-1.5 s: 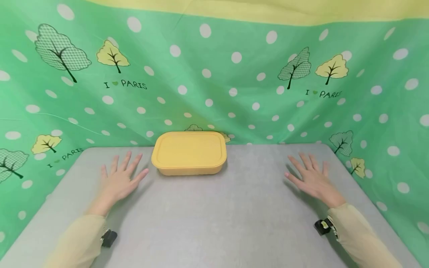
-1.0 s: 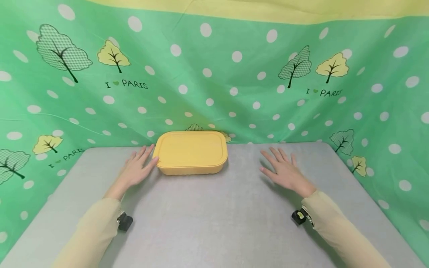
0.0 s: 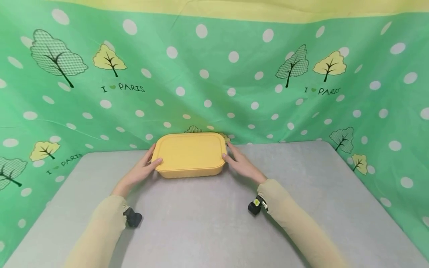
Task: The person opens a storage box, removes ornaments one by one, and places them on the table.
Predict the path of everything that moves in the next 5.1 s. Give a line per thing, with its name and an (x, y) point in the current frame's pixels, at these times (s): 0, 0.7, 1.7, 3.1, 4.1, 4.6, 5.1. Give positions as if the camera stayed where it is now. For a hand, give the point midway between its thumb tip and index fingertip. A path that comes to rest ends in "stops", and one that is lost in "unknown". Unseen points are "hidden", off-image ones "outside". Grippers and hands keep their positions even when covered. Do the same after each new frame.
yellow box lid: (190, 151) (189, 150) (200, 148) (244, 143) (273, 151) (275, 158) (272, 159)
left hand: (154, 152) (154, 150) (158, 150) (204, 142) (240, 150) (243, 159) (241, 163)
right hand: (223, 148) (220, 148) (234, 146) (278, 143) (301, 152) (304, 157) (302, 158)

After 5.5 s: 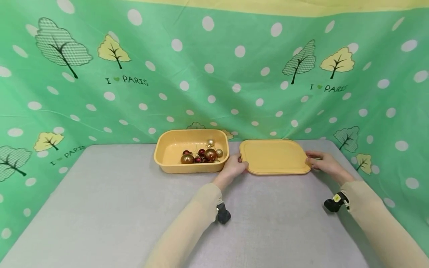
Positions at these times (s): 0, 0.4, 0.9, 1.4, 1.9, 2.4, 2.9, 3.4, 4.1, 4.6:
left hand: (244, 162) (243, 159) (248, 153) (223, 151) (185, 144) (156, 141) (161, 148) stops
right hand: (306, 156) (307, 156) (290, 157) (274, 164) (261, 165) (253, 164) (251, 164) (241, 160) (219, 150) (204, 150)

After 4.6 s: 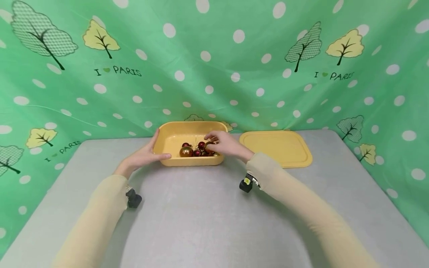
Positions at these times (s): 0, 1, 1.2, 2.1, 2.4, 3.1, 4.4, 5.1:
large gold ball ornament: (210, 148) (194, 148) (196, 145) (216, 145) (223, 149) (238, 164) (239, 173) (239, 173)
right hand: (202, 143) (190, 147) (190, 144) (212, 143) (220, 148) (234, 166) (235, 162) (219, 150)

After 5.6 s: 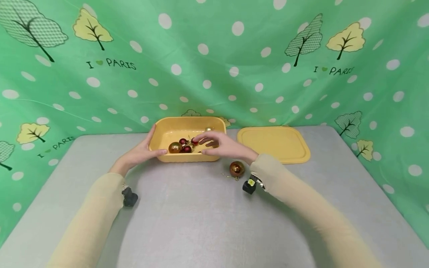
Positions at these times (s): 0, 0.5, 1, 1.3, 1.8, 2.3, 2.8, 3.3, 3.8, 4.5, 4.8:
small red ball ornament: hidden hidden hidden hidden (184, 149) (190, 139) (207, 136) (224, 142) (244, 149) (256, 161) (251, 169)
right hand: (195, 147) (185, 148) (185, 152) (184, 154) (181, 148) (187, 139) (206, 134) (222, 141) (242, 147) (253, 164) (249, 168)

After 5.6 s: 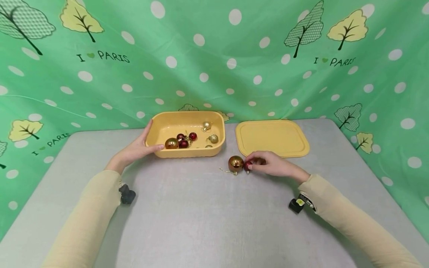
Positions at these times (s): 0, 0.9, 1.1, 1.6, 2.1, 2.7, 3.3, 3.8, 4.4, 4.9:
right hand: (245, 166) (246, 166) (247, 166) (246, 161) (238, 150) (221, 140) (196, 140) (189, 144) (190, 150) (186, 143)

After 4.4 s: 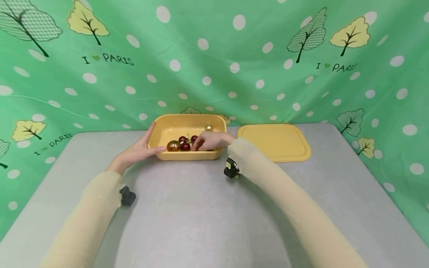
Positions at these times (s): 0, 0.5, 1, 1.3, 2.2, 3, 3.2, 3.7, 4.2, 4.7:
small red ball ornament: hidden (194, 147) (200, 144) (204, 143) (226, 147) (253, 157) (254, 160) (258, 167) stops
right hand: (192, 153) (188, 145) (194, 140) (199, 141) (220, 150) (248, 158) (249, 161) (256, 168) stops

